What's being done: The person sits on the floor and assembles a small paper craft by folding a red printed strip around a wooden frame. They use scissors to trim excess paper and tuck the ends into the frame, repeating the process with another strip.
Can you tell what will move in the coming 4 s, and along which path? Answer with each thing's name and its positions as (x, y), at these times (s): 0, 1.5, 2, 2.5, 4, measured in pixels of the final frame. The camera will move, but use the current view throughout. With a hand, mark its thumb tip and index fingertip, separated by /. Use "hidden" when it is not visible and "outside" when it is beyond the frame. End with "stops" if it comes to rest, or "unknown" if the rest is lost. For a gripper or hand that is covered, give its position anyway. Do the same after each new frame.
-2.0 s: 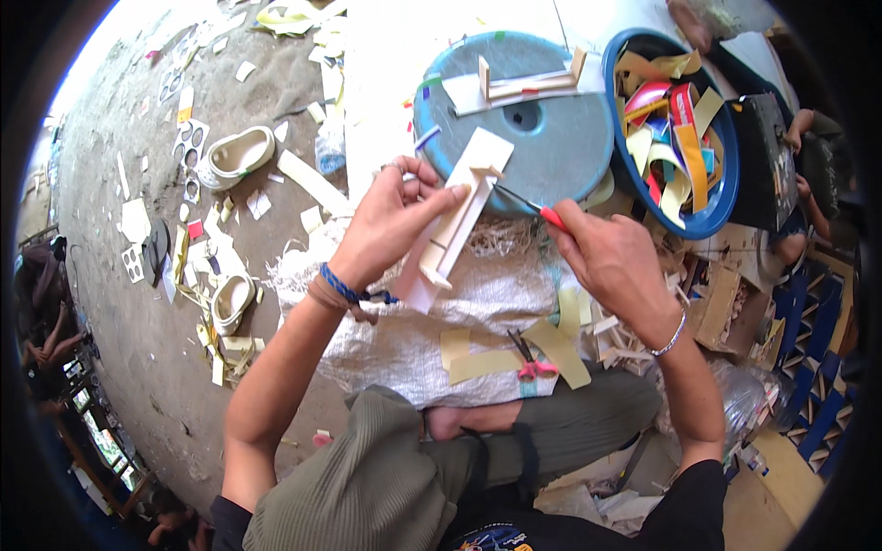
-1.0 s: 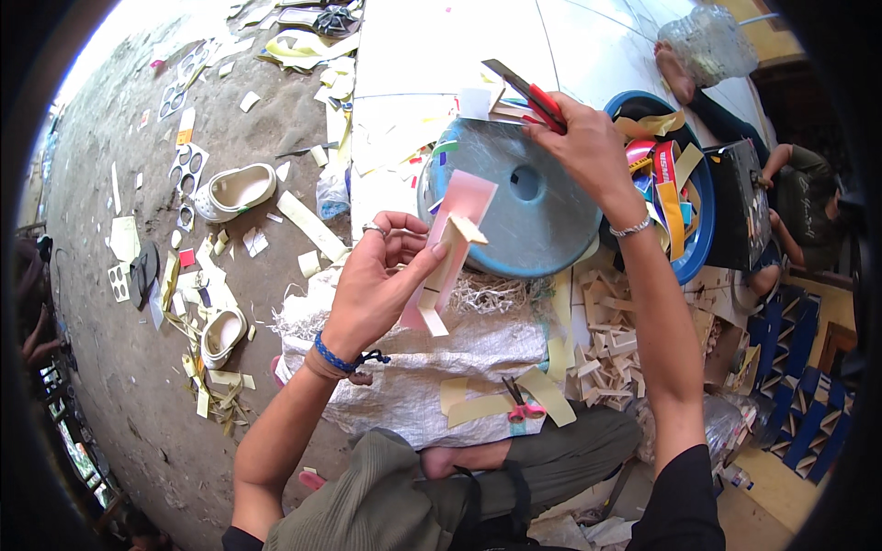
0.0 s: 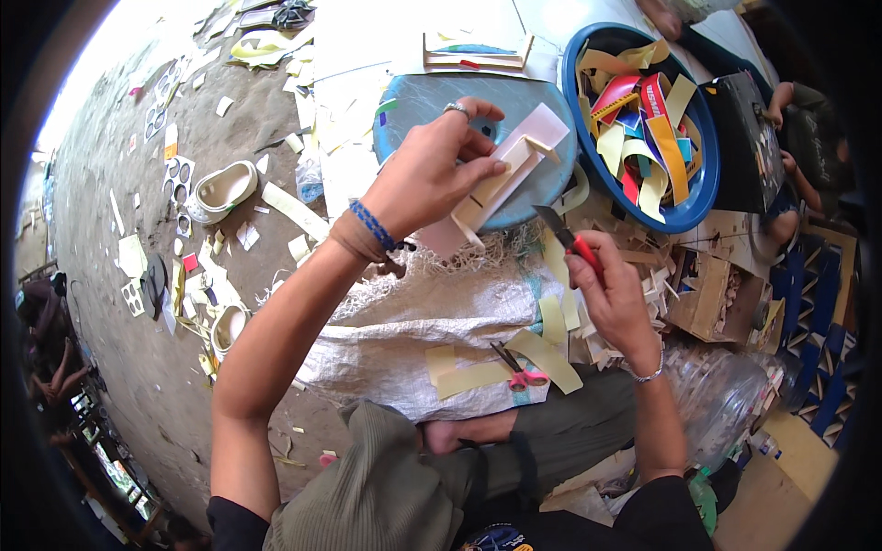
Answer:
wooden frame with red printed paper strip: (499, 182) (486, 157) (489, 158) (499, 160) (504, 183)
red utility knife: (576, 244) (518, 231) (518, 219) (522, 219) (572, 338)
left hand: (503, 165)/(495, 121) (463, 192)/(479, 164) (462, 188)/(488, 169) (474, 181)/(496, 170) (453, 163)/(451, 135)
right hand: (573, 260)/(576, 240) (536, 263)/(530, 227) (553, 255)/(534, 214) (558, 252)/(540, 209) (568, 355)/(585, 314)

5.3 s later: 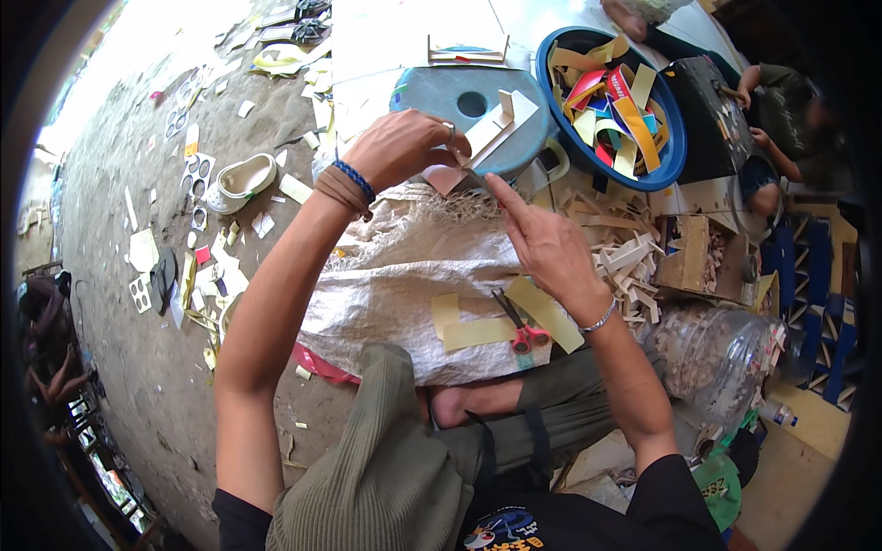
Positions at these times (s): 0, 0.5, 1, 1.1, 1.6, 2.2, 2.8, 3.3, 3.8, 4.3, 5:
wooden frame with red printed paper strip: (485, 135) (484, 138) (485, 133) (487, 133) (492, 128) (498, 128) (495, 119) (496, 108) (487, 151) (562, 280) (565, 374)
red utility knife: (482, 182) (482, 180) (539, 164) (538, 152) (531, 137) (530, 135) (557, 147) (570, 192) (584, 247) (594, 313) (594, 313)
left hand: (455, 159)/(463, 150) (459, 156)/(461, 152) (469, 170)/(469, 153) (479, 174)/(475, 146) (502, 166)/(472, 150) (505, 167)/(487, 149) (495, 143)/(484, 137) (484, 119)/(487, 104) (505, 108)/(498, 101) (582, 263)/(630, 205) (565, 384)/(578, 330)
right hand: (510, 220)/(495, 176) (516, 228)/(493, 179) (554, 196)/(549, 156) (553, 178)/(547, 140) (548, 163)/(540, 128) (551, 159)/(536, 122) (557, 182)/(564, 146) (546, 258)/(557, 246) (539, 288)/(547, 269) (562, 284)/(539, 257) (606, 378)/(578, 360)

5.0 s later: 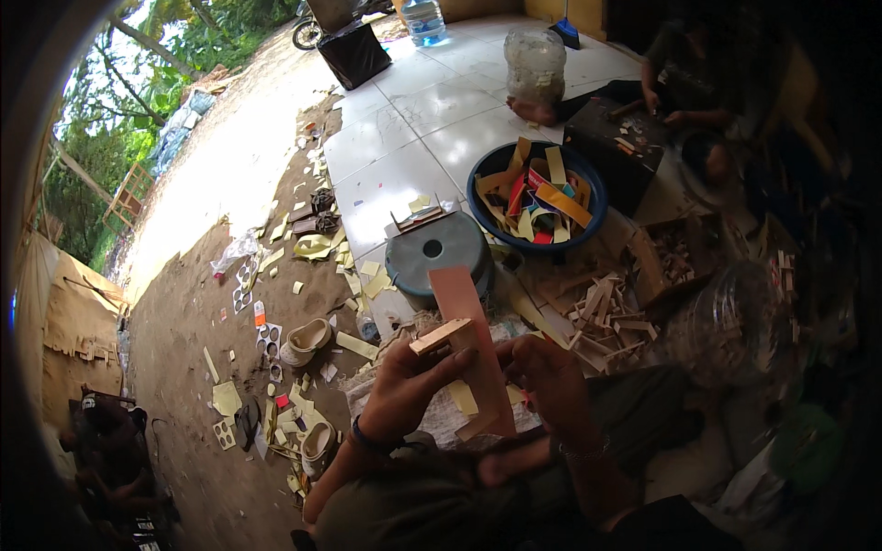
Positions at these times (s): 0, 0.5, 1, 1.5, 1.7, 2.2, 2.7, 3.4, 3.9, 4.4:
wooden frame with red printed paper strip: (475, 361) (493, 372) (493, 369) (494, 354) (481, 348) (485, 348) (479, 347) (485, 348) (488, 339) (491, 328)
left hand: (468, 361)/(473, 335) (486, 380)/(495, 362) (491, 366)/(495, 352) (499, 361)/(497, 337) (499, 350)/(493, 329) (484, 331)/(493, 324) (464, 319)/(477, 310) (479, 324)/(482, 309) (487, 323)/(481, 297) (500, 344)/(502, 322)
right hand: (507, 357)/(490, 355) (505, 381)/(503, 366) (508, 375)/(504, 356) (507, 362)/(510, 346) (496, 367)/(505, 349) (499, 361)/(506, 344) (517, 373)/(503, 348) (509, 385)/(503, 363) (504, 371)/(503, 353) (505, 363)/(505, 341)

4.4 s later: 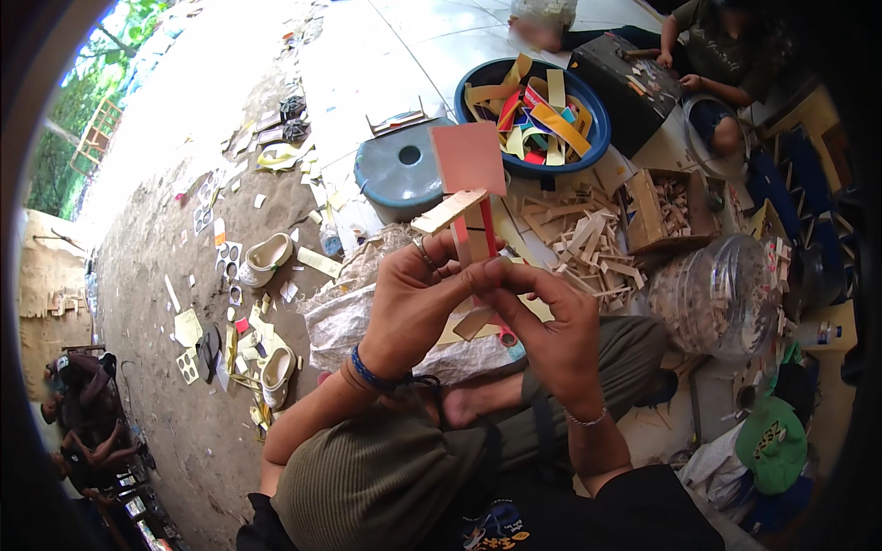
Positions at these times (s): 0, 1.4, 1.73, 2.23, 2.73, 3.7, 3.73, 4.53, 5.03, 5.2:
wooden frame with red printed paper strip: (478, 248) (474, 253) (466, 258) (472, 251) (494, 246) (486, 270) (486, 271) (487, 274) stops
left hand: (490, 270)/(493, 243) (472, 247)/(485, 239) (474, 242)/(479, 242) (483, 239)/(476, 239) (474, 248)/(492, 232) (480, 270)/(484, 245) (479, 271)/(484, 246) (478, 253)/(488, 237) (472, 256)/(479, 240) (460, 250)/(473, 232)
right hand: (492, 293)/(494, 266) (493, 294)/(486, 273) (486, 306)/(476, 282) (484, 312)/(478, 280) (499, 284)/(487, 269) (489, 307)/(477, 291) (484, 313)/(475, 293) (476, 331)/(473, 303) (475, 298)/(469, 290) (472, 302)/(467, 297)

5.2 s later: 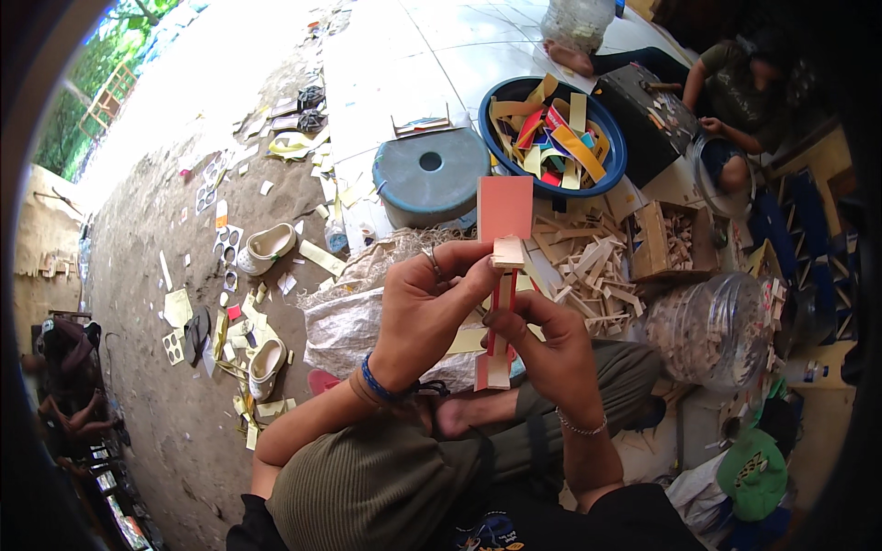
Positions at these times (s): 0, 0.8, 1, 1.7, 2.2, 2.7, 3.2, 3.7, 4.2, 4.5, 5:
wooden frame with red printed paper strip: (503, 292) (501, 293) (503, 299) (489, 288) (493, 285) (492, 286) (483, 283) (480, 289) (486, 292) (505, 307) (534, 310)
left hand: (488, 264)/(500, 247) (501, 276)/(507, 266) (497, 281)/(518, 269) (503, 297)/(484, 282) (503, 282)/(500, 275) (496, 272)/(494, 274) (485, 265)/(481, 268) (475, 262)/(477, 268) (483, 266)/(487, 271) (506, 294)/(508, 281) (509, 333)/(520, 315)
right hand: (493, 316)/(485, 310) (478, 343)/(481, 321) (483, 354)/(477, 332) (492, 354)/(500, 329) (491, 344)/(493, 318) (497, 338)/(492, 317) (484, 365)/(497, 332) (484, 369)/(499, 341) (500, 365)/(506, 343) (502, 381)/(515, 344) (535, 333)/(522, 288)

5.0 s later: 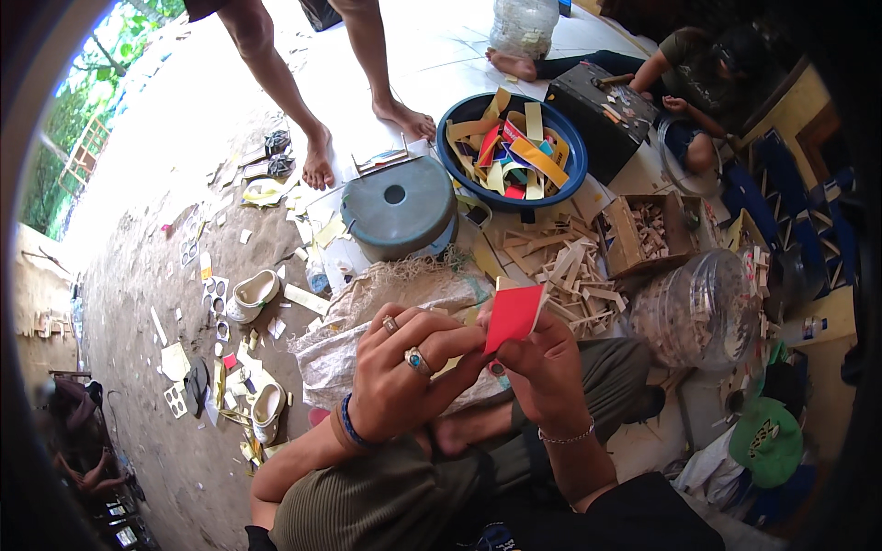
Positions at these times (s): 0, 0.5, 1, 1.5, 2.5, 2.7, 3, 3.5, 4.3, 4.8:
wooden frame with red printed paper strip: (499, 328) (490, 329) (477, 330) (459, 352) (446, 345) (455, 349) (451, 339) (472, 334) (476, 298) (465, 300)
left hand: (480, 353)/(484, 336) (470, 357)/(486, 339) (464, 347)/(473, 333) (454, 332)/(462, 322) (448, 339)/(458, 293) (441, 330)/(459, 291) (431, 320)/(453, 284) (457, 341)/(470, 305) (449, 336)/(451, 299) (453, 313)/(479, 315)
right hand: (501, 350)/(485, 309) (510, 331)/(493, 322) (514, 306)/(483, 309) (500, 319)/(506, 284) (513, 319)/(504, 296) (506, 370)/(491, 355) (491, 383)/(487, 361) (511, 345)/(503, 332) (510, 346)/(526, 300) (501, 369)/(499, 353)

